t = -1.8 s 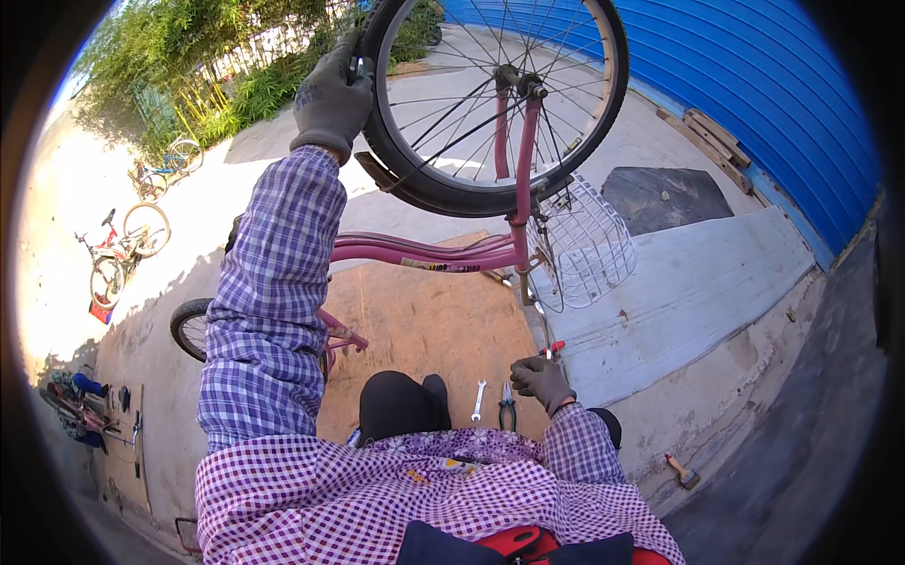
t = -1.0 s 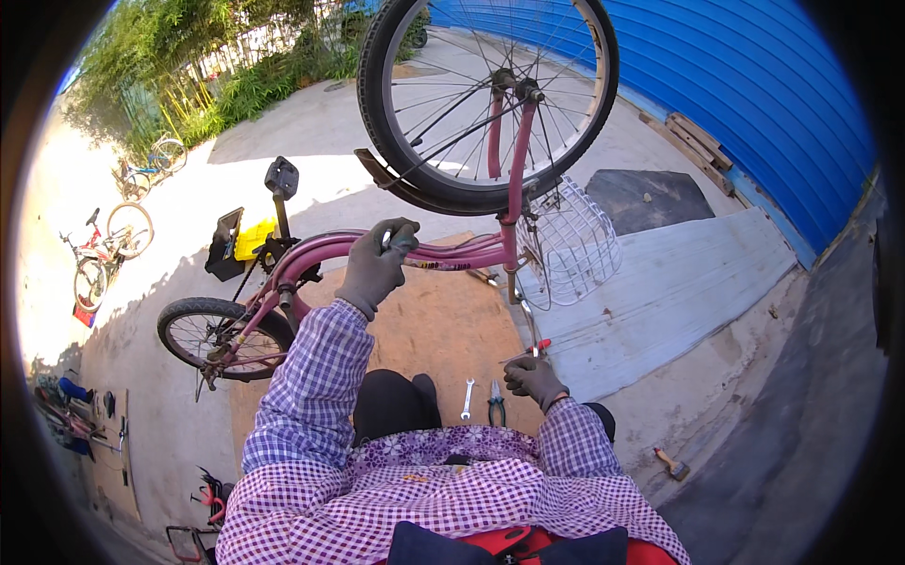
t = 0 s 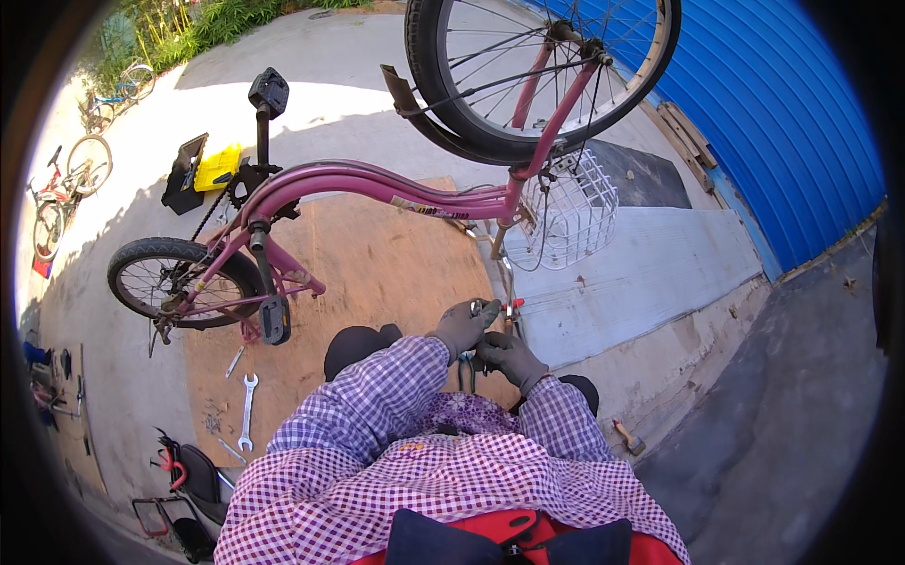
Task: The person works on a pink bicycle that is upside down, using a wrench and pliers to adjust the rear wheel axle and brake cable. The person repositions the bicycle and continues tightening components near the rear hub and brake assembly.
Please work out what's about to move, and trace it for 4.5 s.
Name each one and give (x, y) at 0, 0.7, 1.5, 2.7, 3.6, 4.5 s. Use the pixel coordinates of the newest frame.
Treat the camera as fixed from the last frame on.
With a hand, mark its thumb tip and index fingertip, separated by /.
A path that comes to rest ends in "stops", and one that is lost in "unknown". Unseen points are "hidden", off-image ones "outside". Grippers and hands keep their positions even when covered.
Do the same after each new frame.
silver open-end wrench: hidden (483, 344) (544, 257) (631, 179) (590, 158) (589, 161)
left hand: (499, 305)/(488, 316) (494, 313)/(484, 318) (495, 240)/(494, 234) (494, 190)/(487, 183) (497, 179)/(488, 165) (499, 181)/(489, 169)
right hand: (479, 350)/(471, 345) (476, 358)/(472, 351) (543, 271)/(526, 272) (607, 171)/(597, 171) (561, 154)/(557, 174) (566, 153)/(561, 177)

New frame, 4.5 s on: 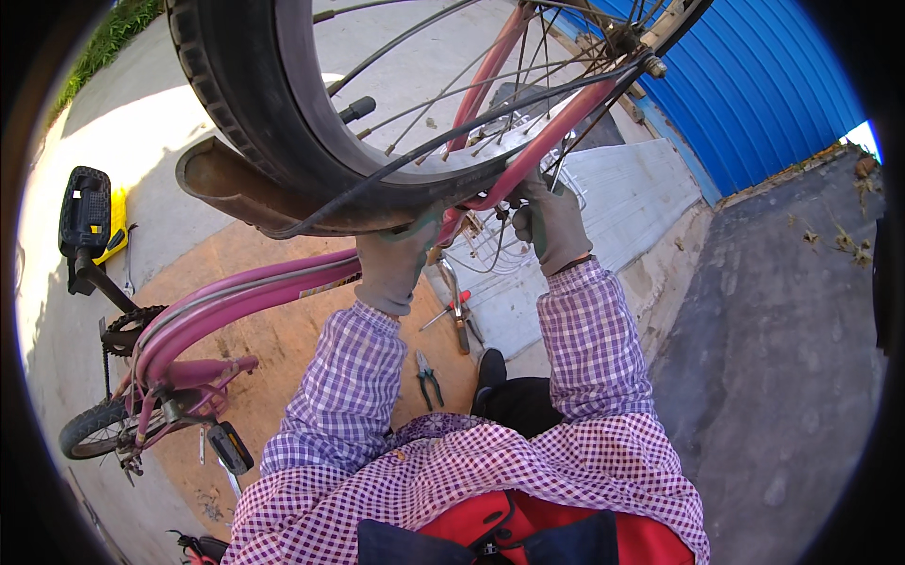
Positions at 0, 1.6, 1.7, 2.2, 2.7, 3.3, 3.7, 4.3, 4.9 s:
silver open-end wrench: (557, 167) (552, 161) (551, 161) (543, 266) (502, 308) (534, 285) (531, 283) (530, 280) (525, 274)
pink bicycle with white basket: (330, 270) (343, 275) (345, 276) (345, 276) (387, 286) stops
left hand: (436, 216)/(416, 192) (422, 211)/(412, 192) (420, 210)/(408, 191) (400, 225)/(379, 194) (385, 259)/(364, 234) (362, 326)/(352, 337) (363, 327)/(342, 348) (366, 325)/(345, 347) (368, 318)/(347, 338)
right hand: (527, 160)/(517, 187) (520, 158)/(509, 184) (520, 160)/(508, 185) (522, 265)/(512, 278) (510, 306)/(491, 316) (534, 294)/(519, 288) (530, 292)/(521, 276) (533, 288)/(517, 279) (528, 283)/(513, 274)

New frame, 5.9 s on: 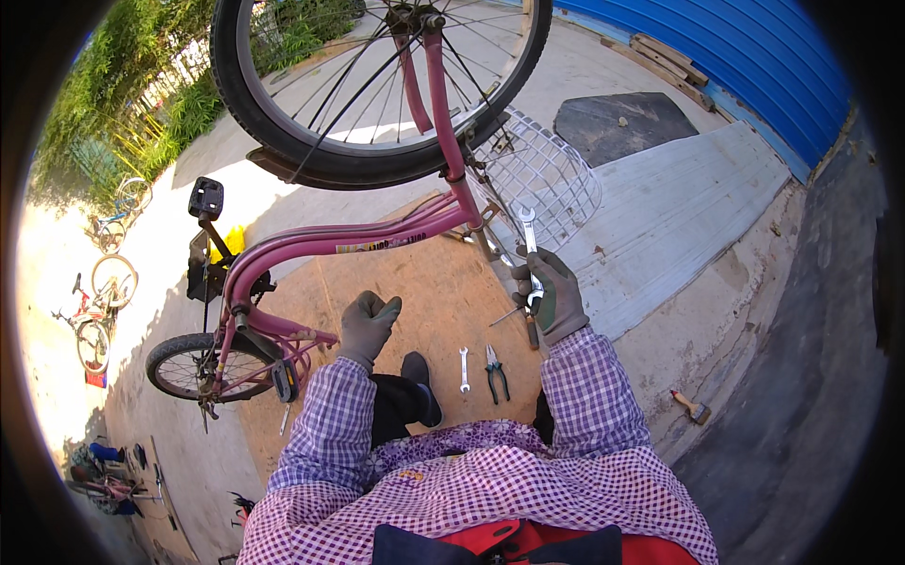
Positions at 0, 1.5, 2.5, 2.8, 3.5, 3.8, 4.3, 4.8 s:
silver open-end wrench: (532, 250) (535, 246) (549, 246) (559, 240) (664, 269) (703, 327) (686, 354) (629, 399)
right hand: (532, 255)/(522, 252) (531, 258)/(522, 255) (536, 266)/(530, 255) (542, 257)/(539, 258) (644, 266)/(628, 280) (692, 323)/(675, 339) (672, 353)/(658, 366) (597, 414)/(591, 426)

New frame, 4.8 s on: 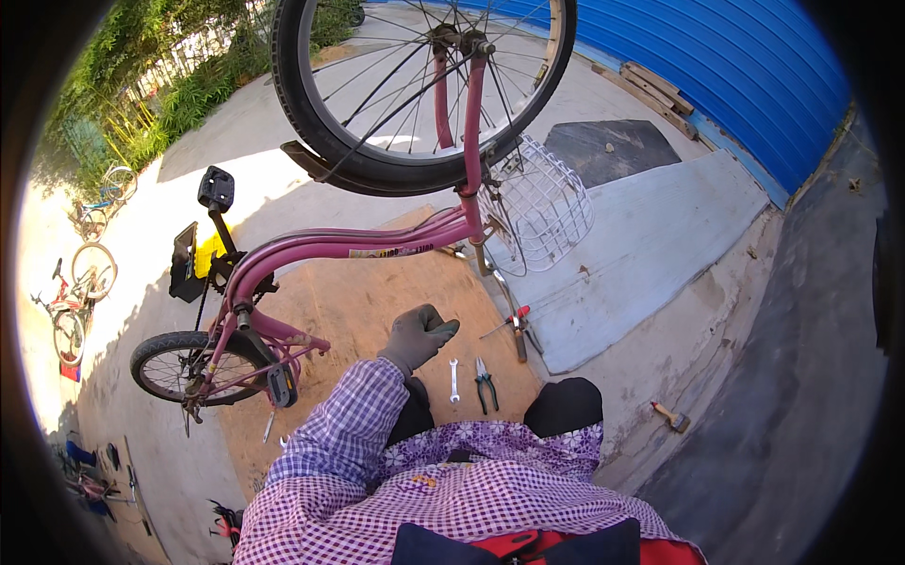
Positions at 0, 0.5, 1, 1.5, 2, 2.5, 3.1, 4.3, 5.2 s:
silver open-end wrench: (608, 421) (545, 460) (477, 492) (505, 515) (535, 537) (697, 418) (769, 311) (634, 86) (422, 98)
wooden folding stool: hidden hidden (426, 516) (413, 518) (527, 535) (634, 437) (702, 383) (634, 170) (447, 179)
left hand: (455, 327)/(435, 334) (462, 342)/(442, 337) (469, 367)/(453, 361) (452, 395)/(436, 389) (445, 372)/(423, 363) (519, 306)/(488, 294) (502, 282)/(467, 290) (568, 202)/(558, 229) (421, 130)/(420, 149)
right hand: (576, 433)/(570, 444) (540, 429)/(538, 441) (524, 447)/(523, 460) (509, 487)/(512, 500) (523, 549)/(531, 563) (689, 427)/(696, 439) (771, 318)/(773, 331) (640, 87)/(646, 92) (435, 93)/(439, 98)

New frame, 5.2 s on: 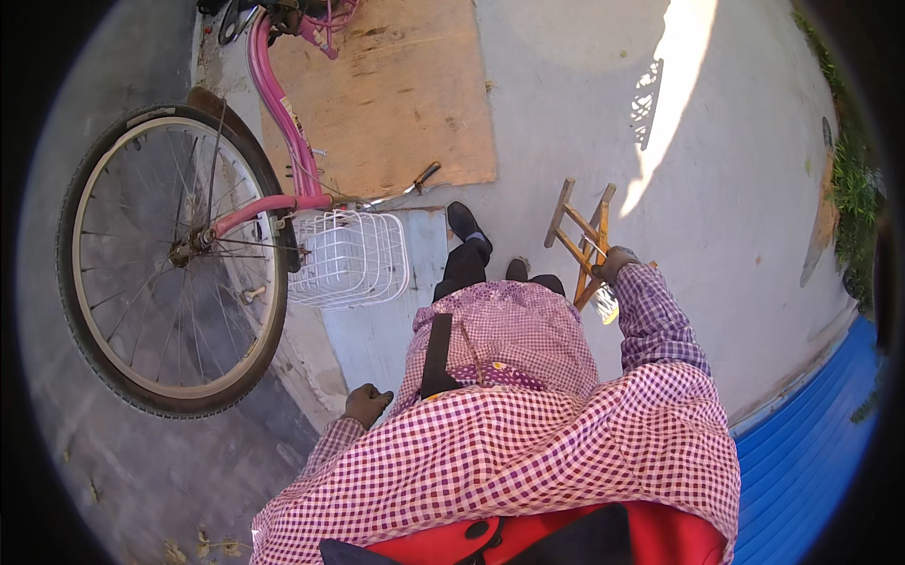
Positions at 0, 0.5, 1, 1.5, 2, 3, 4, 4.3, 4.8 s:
silver open-end wrench: (598, 249) (547, 142) (523, 148) (444, 100) (443, 84) (436, 134) (409, 116) (404, 124) (421, 94)
wooden folding stool: (585, 247) (576, 208) (581, 211) (581, 211) (581, 211) hidden hidden hidden hidden
left hand: (392, 395)/(377, 401) (417, 356)/(406, 360) (404, 345)/(398, 358) (419, 297)/(417, 315) (490, 180)/(485, 190) (498, 191)/(498, 206) (481, 175)/(481, 187) (485, 175)/(483, 190) (512, 184)/(509, 195)
right hand: (595, 273)/(610, 263) (544, 152)/(556, 150) (523, 150)/(539, 157) (459, 100)/(457, 102) (447, 93)/(447, 93) (447, 136)/(440, 138) (420, 122)/(415, 125) (418, 130)/(411, 131) (430, 103)/(428, 103)

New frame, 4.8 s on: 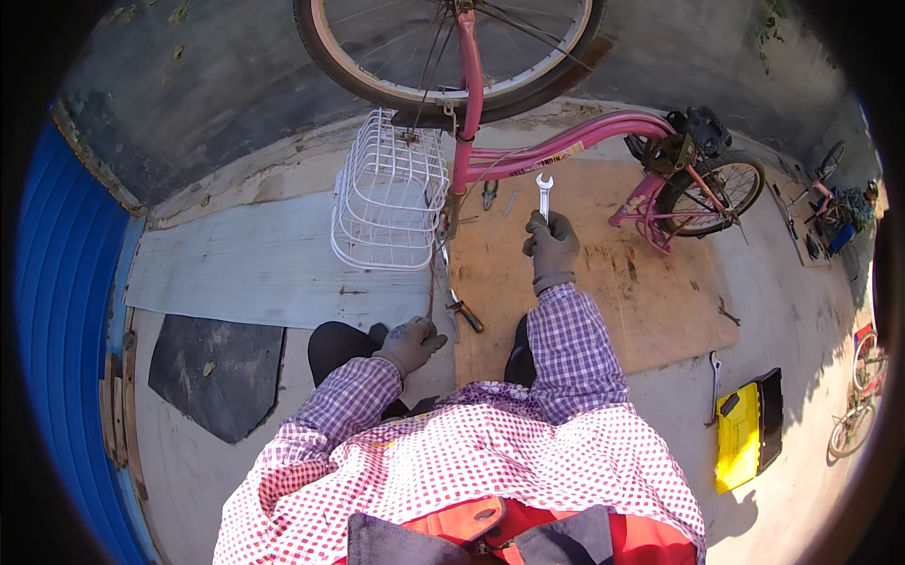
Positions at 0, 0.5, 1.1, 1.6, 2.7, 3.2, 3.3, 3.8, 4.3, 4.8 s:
silver open-end wrench: (544, 205) (539, 226) (529, 209) (556, 167) (591, 31) (578, 17) (575, 14) (576, 13) (566, 50) (467, 60)
pink bicycle with white basket: (552, 150) (552, 150) (556, 163) (572, 167) (596, 166) (596, 168) (594, 168) (595, 168) (588, 173) (635, 154)
left hand: (443, 339)/(429, 337) (435, 254)/(437, 232) (462, 166)/(445, 137) (475, 166)/(459, 132) (486, 158)/(479, 134) (485, 162)/(480, 137) (484, 161)/(479, 137) (481, 166)/(478, 137) (486, 168)/(481, 141) (489, 170)/(483, 139)
right hand: (534, 216)/(535, 216) (528, 239)/(529, 239) (522, 229)/(521, 222) (544, 182)/(551, 177) (592, 47)/(596, 45) (590, 24)/(591, 18) (587, 19)/(588, 13) (590, 14)/(589, 6) (556, 64)/(559, 73) (480, 44)/(451, 57)

